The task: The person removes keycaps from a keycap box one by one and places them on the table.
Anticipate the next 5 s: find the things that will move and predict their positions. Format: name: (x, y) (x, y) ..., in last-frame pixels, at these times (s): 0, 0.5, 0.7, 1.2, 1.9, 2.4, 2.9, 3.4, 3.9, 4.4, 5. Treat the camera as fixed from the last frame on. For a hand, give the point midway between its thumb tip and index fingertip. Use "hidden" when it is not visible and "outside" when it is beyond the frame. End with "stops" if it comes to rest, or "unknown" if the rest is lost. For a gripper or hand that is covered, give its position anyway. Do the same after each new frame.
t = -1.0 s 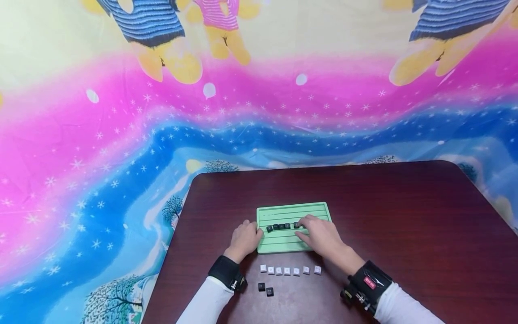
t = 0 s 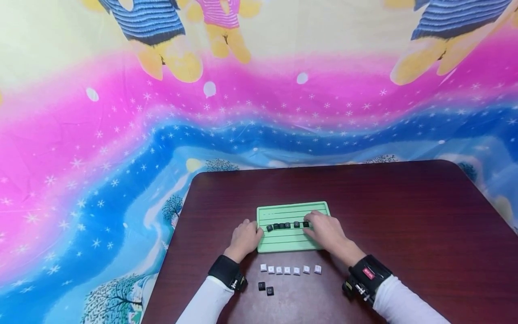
black keycap: (306, 224) (306, 224) (306, 224) (306, 222) (303, 223) (300, 227) (297, 234) (293, 240) (289, 246) (285, 254) (280, 267)
right hand: (307, 226) (308, 226) (308, 225) (308, 225) (306, 225) (302, 229) (299, 236) (296, 242) (292, 249) (289, 256) (283, 270)

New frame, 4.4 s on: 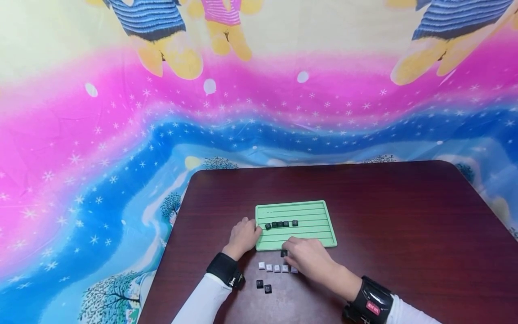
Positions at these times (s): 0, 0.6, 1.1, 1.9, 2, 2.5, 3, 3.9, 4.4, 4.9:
black keycap: (284, 253) (279, 265) (275, 276) (274, 282) (274, 283) stops
right hand: (288, 255) (282, 268) (279, 279) (279, 285) (279, 285) (281, 288) (280, 288) (282, 261) (290, 246) (292, 239)

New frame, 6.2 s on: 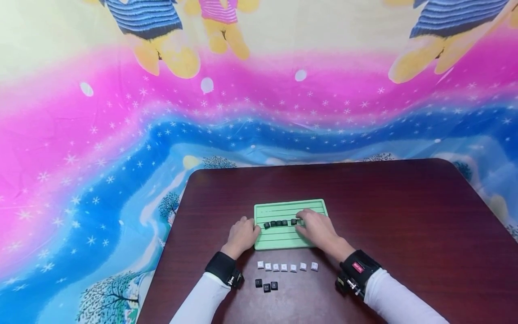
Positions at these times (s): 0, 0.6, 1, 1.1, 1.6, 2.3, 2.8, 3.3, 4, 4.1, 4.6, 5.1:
black keycap: (294, 221) (294, 221) (294, 221) (294, 220) (295, 220) (295, 224) (293, 228) (291, 234) (290, 239) (289, 240) (287, 245) (285, 251)
right hand: (300, 222) (296, 222) (296, 223) (296, 223) (297, 223) (298, 227) (295, 230) (294, 236) (292, 240) (292, 242) (290, 248) (288, 253)

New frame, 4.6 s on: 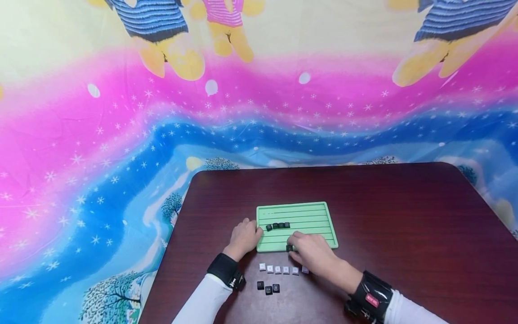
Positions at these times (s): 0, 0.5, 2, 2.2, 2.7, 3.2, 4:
black keycap: (290, 248) (287, 253) (283, 283) (283, 288) (285, 292) stops
right hand: (292, 250) (291, 256) (288, 286) (289, 291) stops

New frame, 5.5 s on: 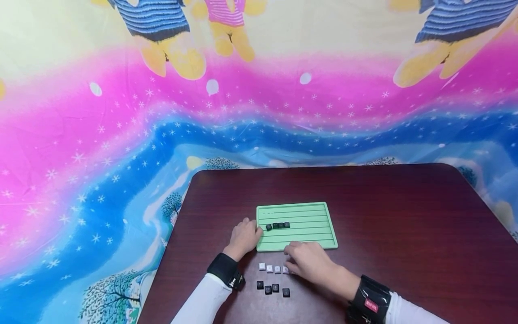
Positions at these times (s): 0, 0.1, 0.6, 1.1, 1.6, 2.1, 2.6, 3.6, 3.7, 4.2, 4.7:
right hand: (289, 261) (289, 259) (292, 249) (293, 241) (293, 233) (292, 227) (291, 224) (289, 226) (289, 226) (291, 226) (293, 230)

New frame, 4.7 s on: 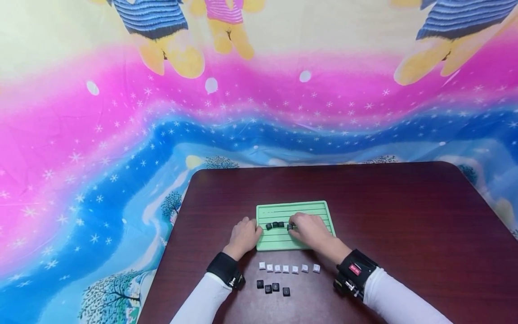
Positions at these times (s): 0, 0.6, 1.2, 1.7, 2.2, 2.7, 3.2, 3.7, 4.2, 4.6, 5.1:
black keycap: (291, 226) (291, 230) (290, 235) (291, 241) (291, 246) (293, 252) (295, 257) (296, 265) (297, 275) (296, 283) (295, 291)
right hand: (293, 229) (294, 233) (294, 237) (293, 243) (295, 249) (297, 255) (298, 260) (299, 268) (301, 278) (302, 287) (301, 295)

